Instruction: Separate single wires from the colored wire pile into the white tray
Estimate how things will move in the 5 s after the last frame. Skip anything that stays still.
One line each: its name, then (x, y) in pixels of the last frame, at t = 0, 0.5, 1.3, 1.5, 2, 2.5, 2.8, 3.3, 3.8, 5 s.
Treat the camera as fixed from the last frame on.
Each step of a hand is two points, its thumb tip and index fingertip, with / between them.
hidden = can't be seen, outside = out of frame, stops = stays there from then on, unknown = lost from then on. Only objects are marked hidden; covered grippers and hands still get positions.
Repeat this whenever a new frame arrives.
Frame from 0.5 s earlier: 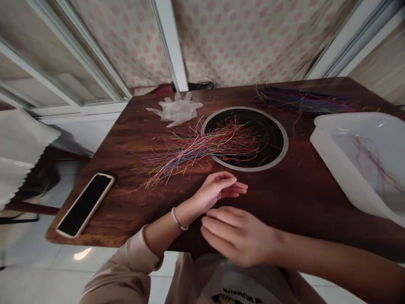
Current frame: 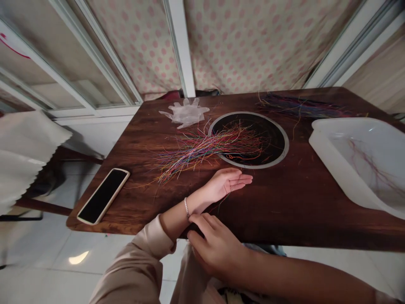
thin reddish wire strand: (217, 207) (204, 210) (196, 216) (200, 217) (200, 217) (197, 218) (220, 207) (221, 203) (211, 210) (213, 208)
left hand: (241, 173)/(242, 174) (241, 174)/(243, 175) (241, 173)/(242, 174) (242, 174)/(243, 175) (244, 174)/(244, 176) (245, 176)/(244, 177) (249, 177)/(245, 178) (255, 176)/(249, 182) (257, 180)/(254, 186) (256, 183)/(252, 189)
right hand: (192, 242)/(192, 241) (197, 231)/(198, 229) (199, 246)/(202, 242) (198, 250)/(202, 243) (199, 247)/(203, 242) (199, 251)/(202, 248) (232, 217)/(226, 217) (257, 184)/(249, 180) (261, 186)/(255, 184) (265, 182)/(255, 181)

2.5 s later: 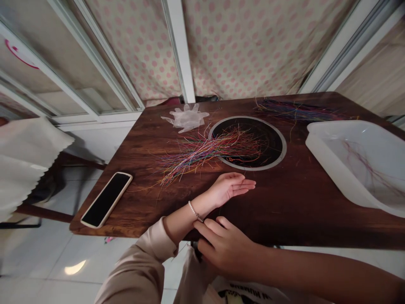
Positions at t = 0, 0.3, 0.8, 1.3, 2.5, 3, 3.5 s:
thin reddish wire strand: (200, 220) (222, 208) (223, 204) (213, 211) (215, 209) (218, 208) (220, 211)
left hand: (246, 177)/(244, 179) (249, 178)/(245, 180) (255, 177)/(249, 184) (257, 182)/(254, 187) (256, 184)/(252, 190) (257, 183)/(252, 188) (253, 187)/(251, 190)
right hand: (202, 252)/(206, 250) (234, 217)/(228, 217) (257, 185)/(249, 182) (260, 187)/(255, 185) (265, 183)/(255, 182) (263, 181)/(258, 181) (261, 185)/(258, 185)

